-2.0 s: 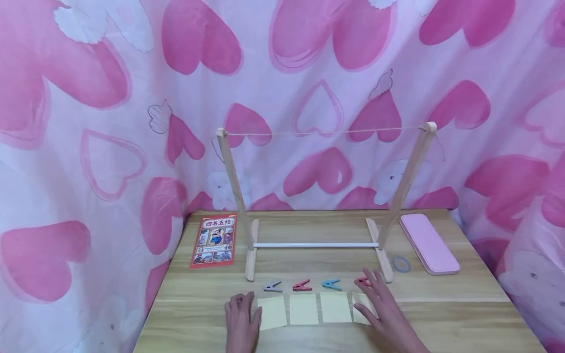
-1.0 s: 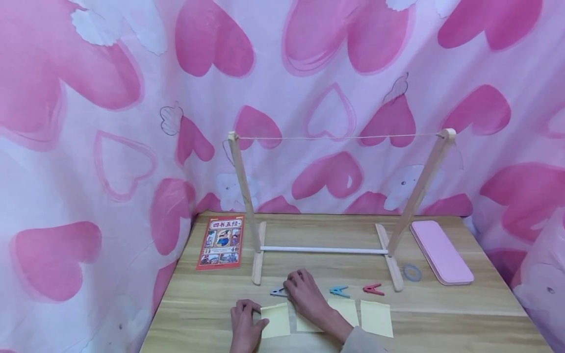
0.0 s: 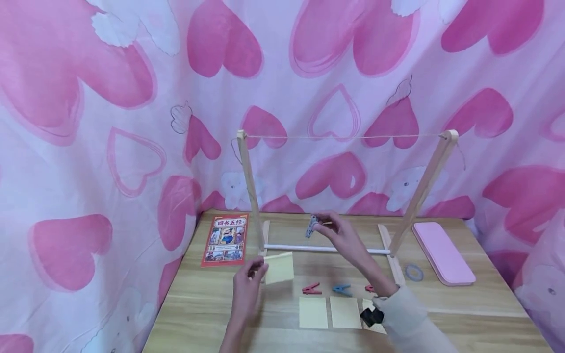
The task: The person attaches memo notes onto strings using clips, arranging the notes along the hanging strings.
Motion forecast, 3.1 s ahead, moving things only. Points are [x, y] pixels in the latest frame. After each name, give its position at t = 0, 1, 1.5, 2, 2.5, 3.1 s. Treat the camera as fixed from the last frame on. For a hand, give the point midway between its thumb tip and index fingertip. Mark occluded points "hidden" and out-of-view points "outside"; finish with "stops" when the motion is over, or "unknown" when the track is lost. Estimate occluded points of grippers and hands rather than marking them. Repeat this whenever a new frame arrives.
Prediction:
gray-blue clothespin: [311, 227] [298, 160] [284, 126] [281, 128] [277, 139] [277, 141]
yellow memo note: [279, 268] [281, 186] [285, 161] [282, 159] stops
left hand: [268, 265] [265, 179] [266, 153] [265, 148] [263, 147] [266, 157]
right hand: [314, 222] [301, 151] [286, 113] [280, 117] [275, 129] [273, 133]

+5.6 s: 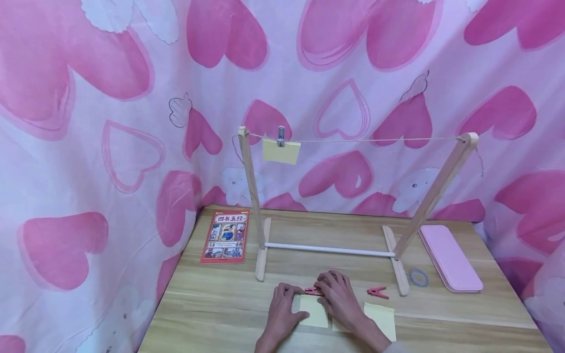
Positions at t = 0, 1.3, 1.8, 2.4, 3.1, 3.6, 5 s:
red clothespin: [313, 291] [321, 279] [324, 279] [331, 261] [339, 191] [330, 147] [318, 143]
yellow memo note: [313, 312] [314, 315] [312, 319] [315, 303] [317, 210] [322, 179] [320, 164]
left hand: [308, 308] [305, 306] [305, 308] [304, 293] [300, 203] [304, 172] [303, 153]
right hand: [317, 296] [323, 283] [323, 276] [332, 261] [342, 186] [332, 137] [316, 136]

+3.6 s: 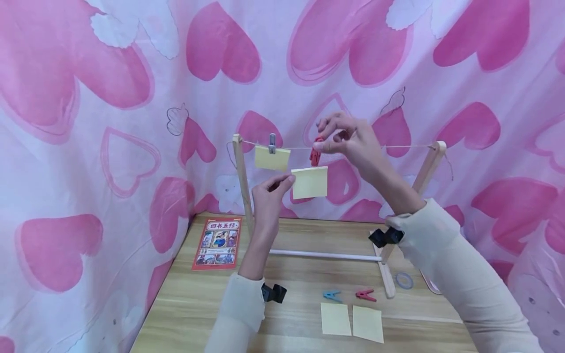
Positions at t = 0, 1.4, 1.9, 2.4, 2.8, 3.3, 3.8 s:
yellow memo note: [310, 182] [308, 168] [308, 171] [309, 171] [312, 171] [306, 167] [306, 167]
left hand: [294, 176] [292, 159] [291, 162] [293, 164] [294, 167] [297, 176] [292, 196]
right hand: [318, 143] [304, 142] [305, 146] [306, 145] [309, 140] [336, 147] [346, 219]

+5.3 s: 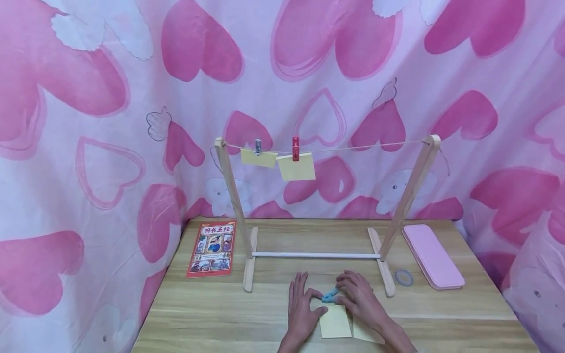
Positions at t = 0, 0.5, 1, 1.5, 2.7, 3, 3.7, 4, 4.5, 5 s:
turquoise clothespin: [330, 296] [334, 286] [339, 288] [352, 261] [359, 153] [351, 138] [338, 143] [336, 145] [334, 147] [334, 149]
yellow memo note: [335, 322] [335, 322] [331, 312] [325, 275] [332, 187] [337, 177] stops
left hand: [327, 308] [327, 310] [323, 301] [317, 265] [317, 179] [321, 170] [323, 161] [322, 159] [321, 159] [324, 168]
right hand: [337, 297] [340, 285] [346, 282] [357, 254] [362, 141] [352, 125] [337, 131] [335, 134] [334, 139] [334, 143]

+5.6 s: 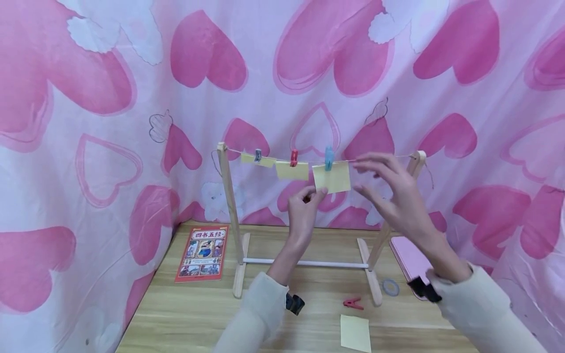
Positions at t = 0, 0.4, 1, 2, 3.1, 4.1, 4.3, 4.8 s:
red clothespin: [352, 304] [352, 304] [352, 304] [354, 303] [372, 293] [404, 204] [404, 188] [392, 147]
yellow memo note: [355, 333] [355, 333] [355, 333] [355, 333] [357, 332] [370, 226] [374, 204] [378, 181]
left hand: [328, 193] [329, 196] [343, 279] [349, 327] [345, 323] [355, 215] [357, 198] [358, 174]
right hand: [355, 178] [369, 250] [364, 301] [360, 310] [373, 293] [403, 203] [403, 183] [389, 137]

